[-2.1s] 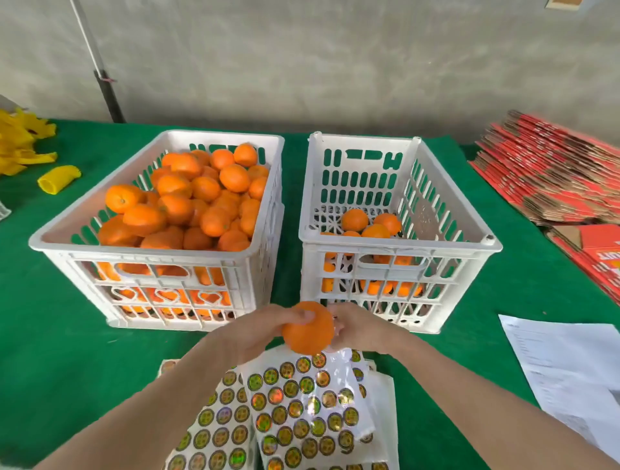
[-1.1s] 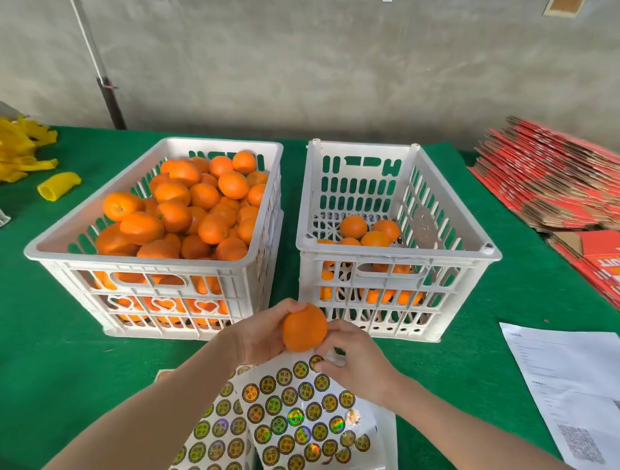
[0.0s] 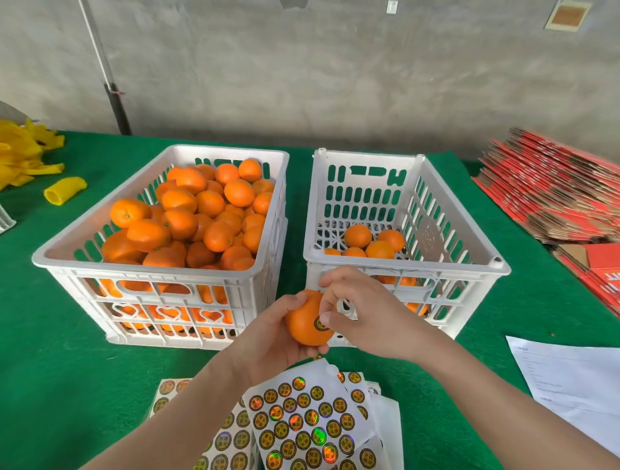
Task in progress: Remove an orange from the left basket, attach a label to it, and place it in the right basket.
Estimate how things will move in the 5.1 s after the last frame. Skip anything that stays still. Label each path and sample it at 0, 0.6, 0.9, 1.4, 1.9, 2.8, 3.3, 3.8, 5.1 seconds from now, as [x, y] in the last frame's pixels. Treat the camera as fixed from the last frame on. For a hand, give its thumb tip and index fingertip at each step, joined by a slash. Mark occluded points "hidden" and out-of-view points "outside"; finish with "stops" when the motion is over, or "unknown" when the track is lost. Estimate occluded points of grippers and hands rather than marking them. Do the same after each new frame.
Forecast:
orange: [310, 318] [303, 294] [310, 244] [379, 257] hidden hidden hidden hidden hidden
orange: [219, 236] [219, 236] [219, 236] [219, 236] [219, 236] [223, 187] [278, 314] [305, 346] [306, 315]
sheet of round stickers: [305, 421] [305, 421] [305, 421] [305, 421] [305, 421] [310, 430] [306, 425] [311, 408] [308, 391]
round holographic sticker: [322, 323] [320, 311] [328, 258] hidden hidden hidden hidden hidden hidden
left hand: [312, 298]/[329, 306] [304, 288]/[311, 265] [305, 218]/[314, 223] [247, 219]/[261, 213] [204, 220]/[212, 204] [241, 196]/[218, 174] [303, 334]/[289, 304] [317, 346]/[316, 345] [319, 312]/[325, 309]
right hand: [318, 312]/[318, 317] [303, 310]/[315, 234] [283, 271]/[300, 206] [380, 264]/[365, 249] [280, 188]/[275, 174] [300, 364]/[297, 360] [312, 366]/[318, 376] [312, 351]/[310, 335] [309, 338]/[322, 260]

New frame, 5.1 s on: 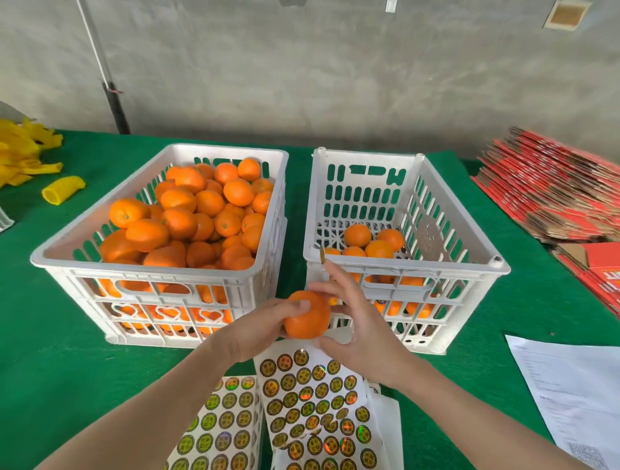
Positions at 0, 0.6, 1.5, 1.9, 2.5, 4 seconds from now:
orange: [306, 314] [322, 277] [306, 249] [309, 247] [304, 249] hidden
orange: [179, 223] [179, 223] [179, 223] [179, 223] [179, 223] [186, 200]
round holographic sticker: [323, 254] [357, 230] [334, 242] [320, 255] [311, 255] hidden
left hand: [319, 311]/[325, 308] [339, 305]/[339, 265] [302, 234]/[318, 225] [306, 231]/[318, 219] [301, 234]/[314, 222] [193, 219]/[186, 189]
right hand: [309, 337]/[322, 259] [330, 250]/[352, 225] [335, 239]/[339, 243] [318, 244]/[323, 253] [294, 258]/[317, 201] [279, 200]/[269, 190]

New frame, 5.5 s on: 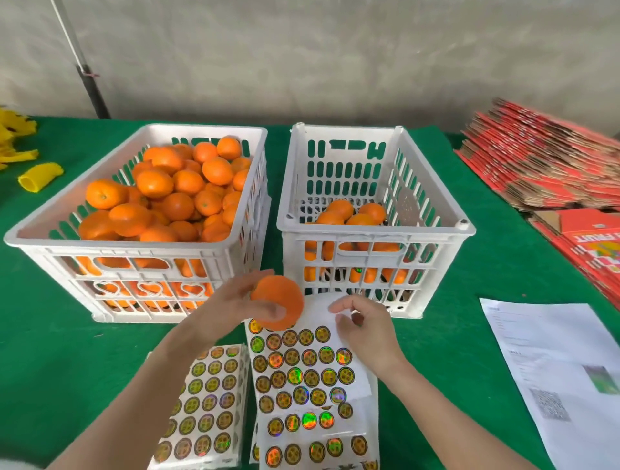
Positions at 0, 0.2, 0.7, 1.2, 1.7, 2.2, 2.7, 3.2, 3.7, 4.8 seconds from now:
orange: [277, 301] [296, 320] [285, 300] [259, 298] [272, 332] [273, 310] [241, 255] [232, 259] [222, 223] hidden
sheet of round stickers: [304, 357] [291, 379] [285, 371] [272, 365] [277, 398] [285, 392] stops
round holographic sticker: [323, 334] [313, 347] [314, 344] [296, 345] [311, 329] [313, 295] [281, 256] [258, 264] [242, 239] hidden
left hand: [283, 320]/[296, 279] [296, 325]/[304, 317] [283, 290]/[301, 286] [255, 292]/[285, 287] [279, 323]/[294, 320] [287, 341]/[297, 292] [240, 232]/[273, 240] [243, 229]/[271, 241] [221, 195]/[240, 200] [218, 219]/[225, 210]
right hand: [339, 315]/[328, 312] [329, 325]/[319, 322] [317, 346]/[318, 330] [299, 346]/[300, 338] [319, 334]/[313, 339] [321, 295]/[318, 300] [282, 249]/[279, 255] [250, 252]/[259, 255] [213, 250]/[218, 196] [231, 184]/[227, 184]

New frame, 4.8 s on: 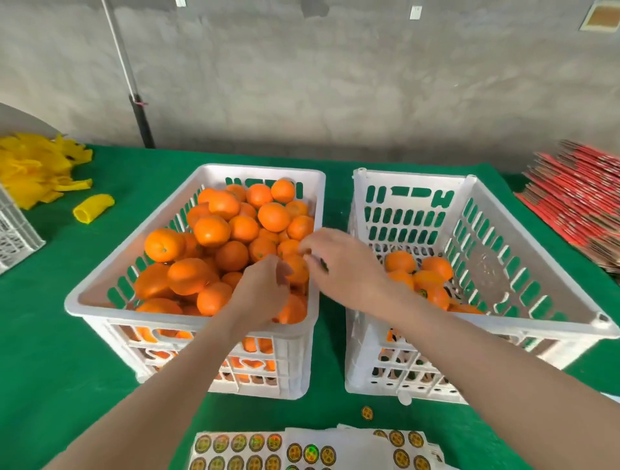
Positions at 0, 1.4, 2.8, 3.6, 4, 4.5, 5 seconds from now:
orange: [190, 275] [304, 405] [322, 428] [344, 421] [349, 409] [355, 406] [351, 388]
sheet of round stickers: [334, 454] outside [348, 467] [361, 464] stops
round holographic sticker: hidden hidden [358, 441] [382, 383] [380, 406] [364, 405] [357, 387]
left hand: [281, 281]/[289, 271] [332, 442]/[315, 368] [332, 437]/[336, 390] [347, 417]/[359, 380] [352, 424]/[364, 350] [363, 392]/[367, 362] [356, 386]/[361, 338]
right hand: [307, 251]/[300, 249] [317, 435]/[323, 435] [361, 438]/[366, 456] [382, 373]/[386, 393] [375, 390]/[385, 409] [360, 393]/[369, 391] [341, 398]/[353, 313]

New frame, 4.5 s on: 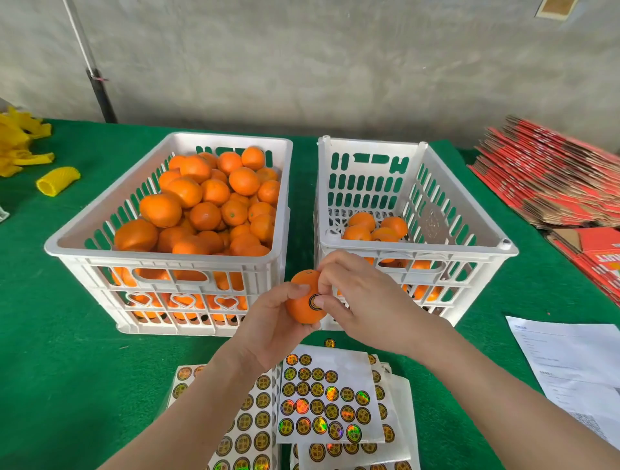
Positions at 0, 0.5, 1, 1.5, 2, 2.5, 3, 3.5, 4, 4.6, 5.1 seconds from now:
orange: [307, 297] [303, 281] [359, 207] hidden hidden hidden hidden hidden hidden hidden hidden
orange: [256, 252] [256, 252] [256, 252] [256, 252] [260, 253] [235, 191] [280, 304] [287, 341] [290, 332] [291, 333] [295, 360]
sheet of round stickers: [327, 395] [327, 395] [327, 395] [327, 395] [327, 395] [327, 395] [327, 403] [333, 399] [338, 387] [324, 413] [331, 404]
round holographic sticker: [317, 302] [312, 291] hidden hidden hidden hidden hidden hidden hidden hidden hidden
round holographic sticker: [305, 360] [305, 360] [305, 360] [305, 360] [305, 360] [305, 360] [309, 357] [314, 354] [316, 352] [318, 363] [331, 324]
left hand: [316, 293]/[322, 278] [308, 282]/[317, 260] [253, 231]/[255, 207] [212, 216]/[220, 198] [264, 262]/[264, 256] [251, 217]/[226, 175] [300, 327]/[282, 295] [291, 343]/[294, 330] [292, 331]/[301, 315] [295, 330]/[310, 325] [314, 375]/[298, 342]
right hand: [313, 293]/[321, 293] [298, 294]/[308, 233] [356, 225]/[356, 197] [374, 244]/[373, 238] [285, 220]/[273, 208] [277, 278]/[279, 288] [302, 347]/[305, 341] [306, 332]/[303, 335] [321, 335]/[320, 330] [319, 352]/[303, 350] [331, 333]/[325, 319]

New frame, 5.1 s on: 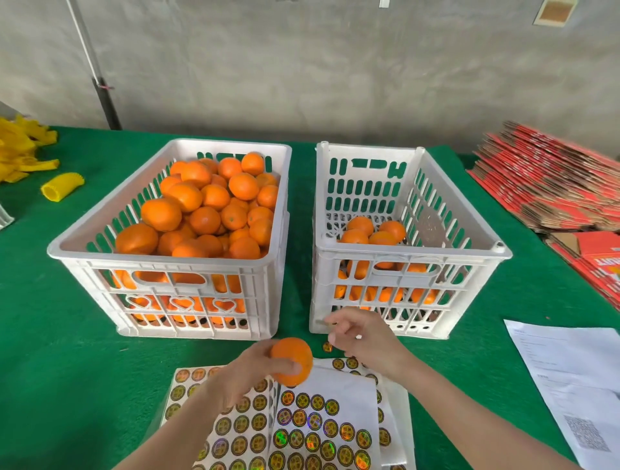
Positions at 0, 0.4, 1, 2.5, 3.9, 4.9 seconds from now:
orange: [291, 361] [312, 313] [303, 277] [348, 167] hidden hidden
round holographic sticker: [327, 327] [325, 310] [320, 276] hidden hidden hidden
left hand: [310, 377]/[295, 345] [328, 344]/[308, 290] [296, 262]/[313, 254] [248, 218]/[245, 202] [210, 211]/[195, 189] [224, 208]/[218, 205]
right hand: [328, 335]/[321, 322] [305, 327]/[340, 262] [316, 274]/[311, 274] [333, 183]/[347, 147] [248, 197]/[244, 188] [220, 181]/[226, 182]

